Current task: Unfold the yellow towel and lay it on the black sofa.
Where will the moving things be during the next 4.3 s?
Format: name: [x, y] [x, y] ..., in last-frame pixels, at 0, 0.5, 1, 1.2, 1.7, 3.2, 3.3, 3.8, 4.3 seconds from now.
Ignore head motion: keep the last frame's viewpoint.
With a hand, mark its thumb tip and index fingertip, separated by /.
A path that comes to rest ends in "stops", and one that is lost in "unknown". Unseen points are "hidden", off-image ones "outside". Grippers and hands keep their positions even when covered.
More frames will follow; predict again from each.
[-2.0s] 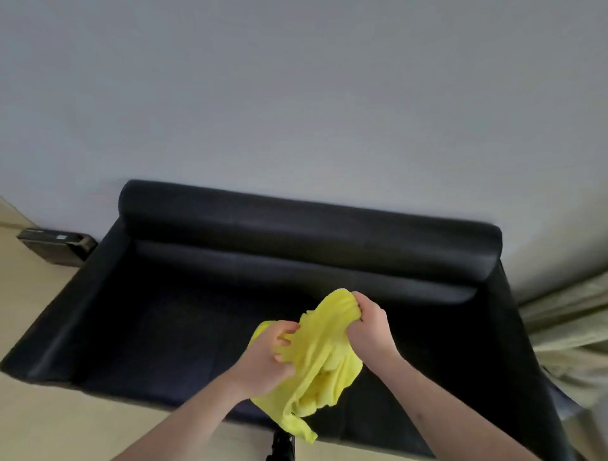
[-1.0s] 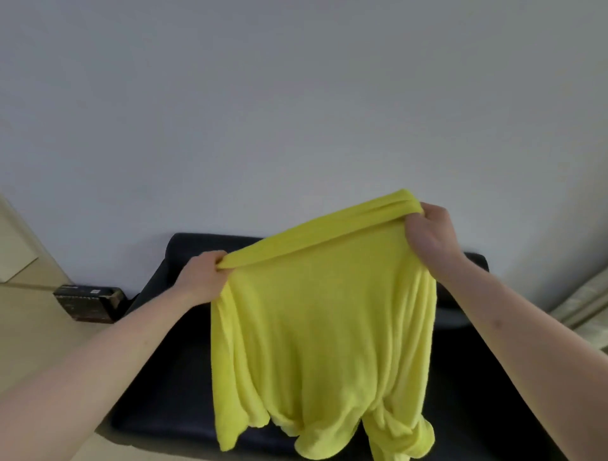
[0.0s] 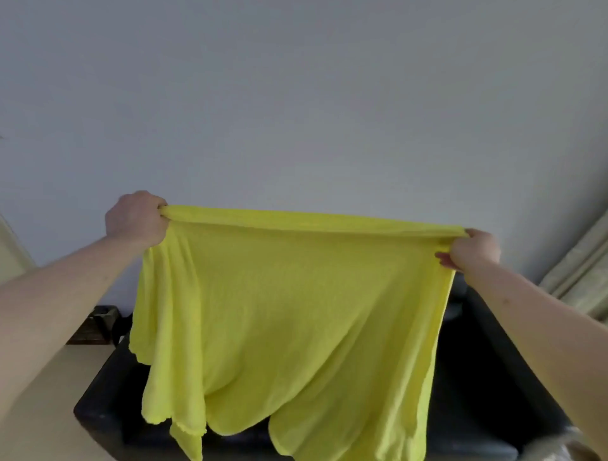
yellow towel: [293, 323] [343, 269] [329, 315] [305, 339] [310, 341] [284, 311] [278, 314] [247, 328] [244, 351]
left hand: [157, 221]/[172, 217] [150, 168]/[158, 168] [207, 190]/[208, 200] [262, 191]/[267, 200] [201, 272]/[205, 270] [190, 285]/[195, 287] [186, 291]/[190, 295] [170, 311]/[173, 314] [177, 329]/[183, 324]
right hand: [459, 251]/[456, 232] [494, 157]/[491, 148] [460, 250]/[471, 236] [340, 268]/[356, 236] [380, 256]/[373, 258] [320, 265]/[325, 274] [313, 270]/[319, 279] [287, 302]/[291, 308] [282, 328]/[287, 326]

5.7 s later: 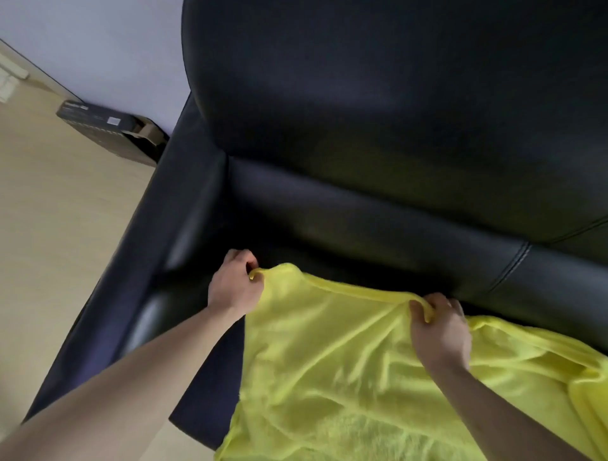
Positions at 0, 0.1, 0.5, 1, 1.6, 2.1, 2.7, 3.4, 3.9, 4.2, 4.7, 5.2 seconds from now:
yellow towel: [399, 385] [403, 381] [408, 376] [393, 381] [380, 367] [379, 371] [382, 359] [450, 383] [445, 409] [431, 397] [421, 383] [414, 381]
left hand: [258, 271]/[257, 267] [245, 269]/[246, 264] [248, 257]/[236, 234] [299, 290]/[283, 266] [295, 269]/[283, 233] [281, 272]/[264, 240] [281, 246]/[259, 226] [305, 329]/[291, 281] [301, 270]/[287, 241] [311, 270]/[301, 238] [306, 267]/[296, 237] [282, 238]/[256, 226]
right hand: [417, 304]/[423, 304] [441, 300]/[441, 303] [421, 295]/[430, 287] [375, 321]/[383, 287] [344, 308]/[362, 267] [344, 312]/[362, 270] [339, 294]/[364, 259] [364, 351]/[383, 304] [401, 328]/[420, 289] [403, 325]/[425, 288] [398, 317]/[422, 282] [400, 340]/[432, 303]

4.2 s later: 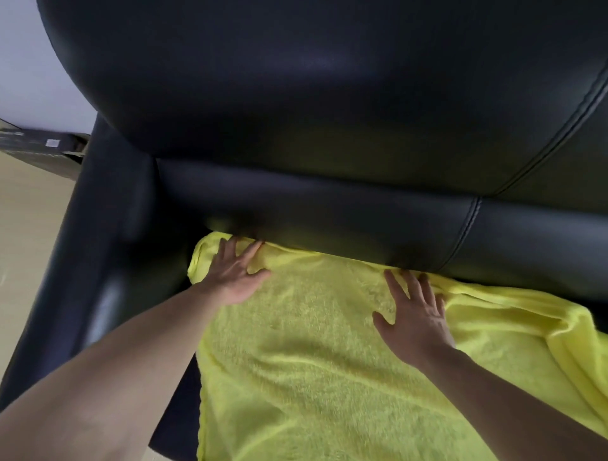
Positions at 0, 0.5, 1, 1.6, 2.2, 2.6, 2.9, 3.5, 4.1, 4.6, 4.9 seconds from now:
yellow towel: [409, 380] [396, 367] [390, 367] [483, 401] [494, 430] [459, 444] [474, 431] [457, 409] [513, 440] outside outside
left hand: [271, 268]/[258, 237] [265, 266]/[253, 236] [239, 240]/[211, 231] [331, 319]/[330, 276] [405, 308]/[389, 260] [416, 294]/[387, 259] [454, 335]/[449, 290] [513, 340]/[484, 280] [536, 359]/[515, 304] [538, 448]/[532, 428] [552, 448]/[532, 417]
right hand: [372, 309]/[390, 267] [367, 302]/[388, 261] [372, 326]/[400, 281] [383, 369]/[401, 317] outside/[416, 402] [462, 407]/[453, 357] [524, 375]/[558, 332] [577, 320]/outside outside outside outside

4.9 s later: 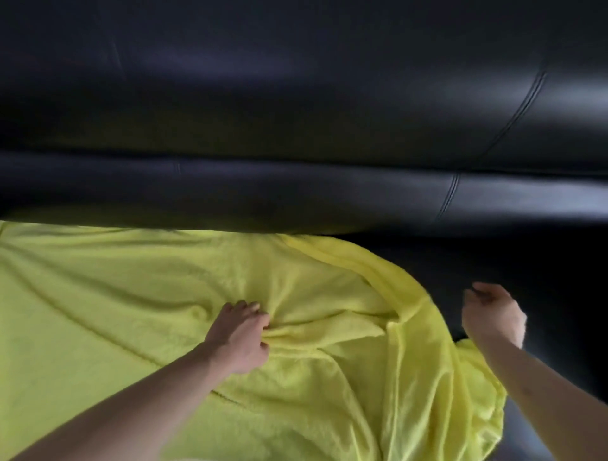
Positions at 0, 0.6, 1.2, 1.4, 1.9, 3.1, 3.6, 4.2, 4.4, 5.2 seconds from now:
yellow towel: [252, 380] [273, 352] [354, 367] [347, 361] [349, 338] [352, 335] [399, 339] [397, 307] [412, 303] [412, 290]
left hand: [269, 337]/[269, 322] [358, 316]/[356, 316] [387, 279]/[378, 255] [385, 277]/[371, 247] [390, 264]/[369, 231] [492, 387]/[476, 382] [552, 355]/[544, 336] [506, 287]/[484, 260] [508, 278]/[492, 244] [510, 259]/[473, 242]
right hand: [468, 292]/[470, 289] [448, 339]/[442, 342] [471, 278]/[465, 259] [430, 296]/[438, 271] [463, 265]/[485, 247] [547, 334]/[544, 342] outside [565, 298]/[582, 286] [579, 284]/[604, 264] [562, 260]/[580, 248]

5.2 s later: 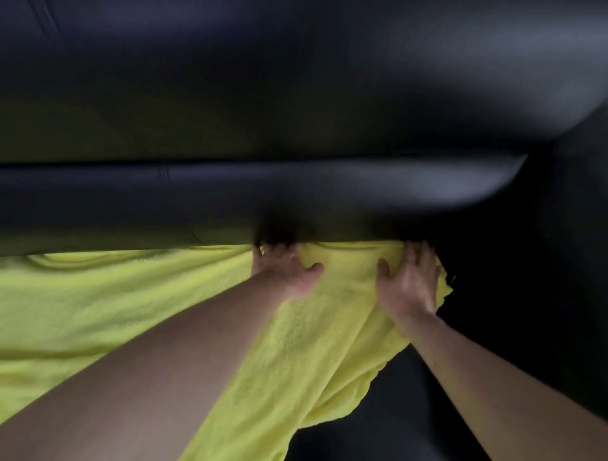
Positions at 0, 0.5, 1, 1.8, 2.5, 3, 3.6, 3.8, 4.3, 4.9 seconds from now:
yellow towel: [143, 318] [141, 308] [164, 345] [154, 408] [136, 406] outside outside outside [198, 398] [232, 356]
left hand: [318, 261]/[295, 241] [318, 271]/[295, 239] [311, 320]/[303, 272] [354, 421]/[351, 428] [319, 451]/[315, 399] outside [365, 447]/[372, 426] [293, 367]/[301, 337] [274, 273]/[261, 239] [281, 284]/[262, 238]
right hand: [383, 257]/[412, 240] [360, 256]/[380, 235] [404, 313]/[424, 282] [483, 347]/[482, 349] [374, 390]/[396, 379] [490, 377]/[487, 402] [426, 408]/[444, 362] [402, 336]/[441, 295] [416, 327]/[461, 311] [404, 248]/[440, 232]

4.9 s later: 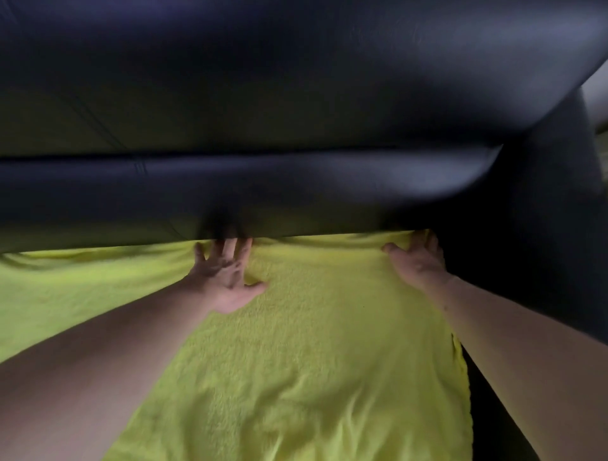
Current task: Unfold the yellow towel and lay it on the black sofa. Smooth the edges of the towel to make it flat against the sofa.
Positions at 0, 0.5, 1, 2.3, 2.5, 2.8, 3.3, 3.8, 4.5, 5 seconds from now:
yellow towel: [219, 352] [197, 385] [197, 385] outside outside outside outside stops
left hand: [268, 280]/[248, 234] [257, 309]/[245, 264] [214, 412]/[204, 360] outside outside outside outside outside outside outside
right hand: [389, 242]/[423, 226] [400, 343]/[437, 324] [405, 355]/[443, 327] outside outside outside outside outside outside outside

